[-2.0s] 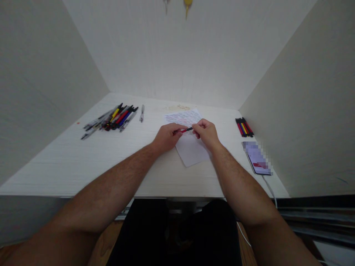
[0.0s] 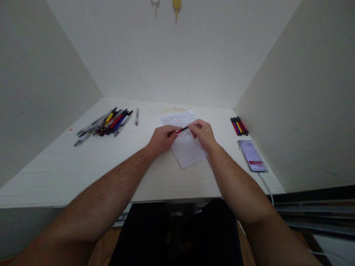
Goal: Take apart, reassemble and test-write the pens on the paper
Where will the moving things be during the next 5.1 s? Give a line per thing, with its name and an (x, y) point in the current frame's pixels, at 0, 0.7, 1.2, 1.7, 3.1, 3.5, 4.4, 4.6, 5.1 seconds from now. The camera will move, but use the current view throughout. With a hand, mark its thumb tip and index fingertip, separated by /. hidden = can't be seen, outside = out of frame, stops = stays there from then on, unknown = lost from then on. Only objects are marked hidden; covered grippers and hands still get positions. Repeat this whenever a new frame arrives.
red pen with black grip: (182, 130) (183, 131) (178, 141) (179, 140) (180, 140) (181, 139) (180, 138) (189, 127) (193, 124)
left hand: (177, 134)/(182, 129) (180, 136)/(183, 132) (182, 140)/(183, 136) (181, 138)/(184, 136) (183, 139)/(183, 138) (185, 139)/(182, 137) (184, 137)/(183, 135) (182, 132)/(183, 133) (181, 133)/(180, 130)
right hand: (188, 124)/(192, 128) (189, 122)/(193, 128) (187, 124)/(192, 129) (187, 126)/(185, 125) (185, 126)/(186, 130) (184, 125)/(190, 131) (184, 126)/(185, 131) (195, 117)/(195, 122) (200, 114)/(198, 119)

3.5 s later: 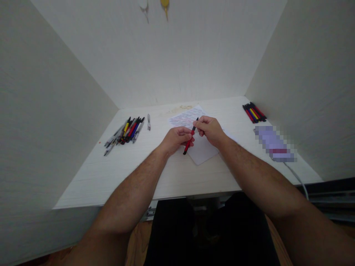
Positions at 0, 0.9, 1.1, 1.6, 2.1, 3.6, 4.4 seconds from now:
red pen with black grip: (191, 137) (190, 135) (197, 123) (200, 119) (199, 118) (206, 121) (197, 127)
left hand: (195, 136)/(192, 134) (193, 134)/(192, 132) (191, 130)/(192, 130) (190, 130)/(189, 127) (189, 129)/(188, 126) (180, 134)/(183, 131) (180, 133)/(183, 130)
right hand: (192, 122)/(199, 127) (192, 124)/(194, 128) (202, 112)/(203, 117) (206, 108)/(205, 113) (207, 108)/(206, 113) (195, 122)/(195, 117) (188, 134)/(188, 135)

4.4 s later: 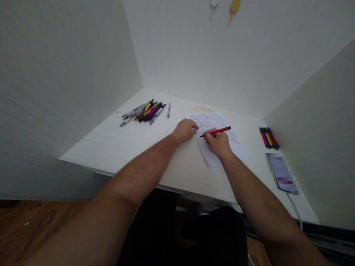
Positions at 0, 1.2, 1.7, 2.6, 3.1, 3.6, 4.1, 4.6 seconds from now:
red pen with black grip: (216, 132) (218, 131) (219, 131) (215, 133) (220, 130) (225, 131) (228, 127) (226, 128)
left hand: (195, 131)/(199, 130) (195, 131)/(198, 129) (195, 131)/(198, 129) (195, 131)/(198, 129) (194, 131)/(198, 129) (194, 131)/(197, 129) (194, 131)/(197, 129) (210, 142)/(210, 138)
right hand: (205, 134)/(204, 136) (207, 133)/(206, 135) (209, 133)/(207, 136) (206, 134)/(204, 135) (209, 134)/(207, 137) (211, 132)/(209, 135) (226, 124)/(225, 117) (228, 123)/(234, 123)

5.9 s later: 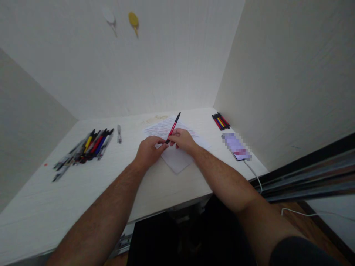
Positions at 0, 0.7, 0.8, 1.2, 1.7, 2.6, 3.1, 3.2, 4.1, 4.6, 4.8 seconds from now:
red pen with black grip: (173, 128) (203, 116) (211, 119) (213, 121) (214, 122) stops
left hand: (167, 145)/(165, 143) (163, 144)/(164, 145) (163, 144)/(164, 145) (163, 144)/(163, 145) (164, 145)/(164, 146) (132, 140)/(135, 141) (99, 147)/(93, 146) (100, 147)/(94, 145) (159, 146)/(159, 147) (161, 147)/(160, 148) (164, 149)/(162, 147)
right hand: (167, 139)/(170, 137) (208, 125)/(208, 125) (215, 126)/(215, 124) (213, 124)/(214, 125) (212, 126)/(213, 127) (180, 135)/(181, 136) (179, 135)/(179, 137) (179, 135)/(179, 137) (172, 133)/(172, 131) (172, 134)/(173, 134) (170, 131)/(176, 135)

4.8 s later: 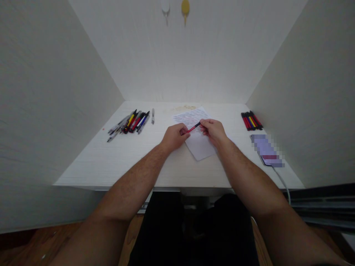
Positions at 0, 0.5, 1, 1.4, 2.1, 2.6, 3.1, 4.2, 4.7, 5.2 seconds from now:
red pen (red barrel): (191, 129) (191, 129) (191, 129) (189, 129) (191, 148) (194, 162) (199, 156) (194, 139) (194, 139) (190, 140)
black pen grip section: (197, 124) (198, 125) (197, 125) (197, 124) (202, 140) (207, 153) (209, 149) (206, 130) (210, 130) (226, 126)
left hand: (188, 135)/(187, 133) (187, 133)/(188, 134) (186, 132)/(187, 135) (186, 133)/(185, 132) (188, 149)/(189, 151) (188, 172)/(189, 169) (193, 164)/(192, 161) (189, 139)/(193, 140) (189, 140)/(192, 138) (188, 142)/(191, 141)
right hand: (198, 119)/(202, 124) (198, 120)/(204, 126) (199, 121)/(198, 122) (200, 119)/(202, 123) (204, 135)/(206, 135) (211, 150)/(212, 148) (212, 145)/(213, 143) (208, 129)/(209, 126) (203, 128)/(205, 130) (220, 123)/(221, 129)

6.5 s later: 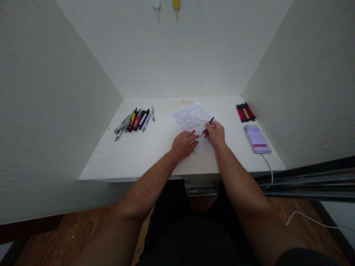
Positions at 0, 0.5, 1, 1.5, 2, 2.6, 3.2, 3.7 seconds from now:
black pen grip section: (211, 120) (216, 119) (215, 121) (216, 119) (212, 121) (210, 123) (207, 127) (207, 129)
left hand: (197, 141)/(199, 137) (199, 145)/(198, 146) (197, 143)/(201, 141) (198, 145)/(203, 143) (200, 146)/(201, 143) (198, 144)/(200, 141) (198, 143)/(200, 139) (178, 127)/(179, 129)
right hand: (206, 122)/(207, 126) (210, 120)/(211, 123) (209, 123)/(211, 127) (211, 122)/(213, 124) (210, 124)/(212, 127) (209, 126)/(210, 129) (211, 128)/(211, 128) (217, 125)/(215, 127)

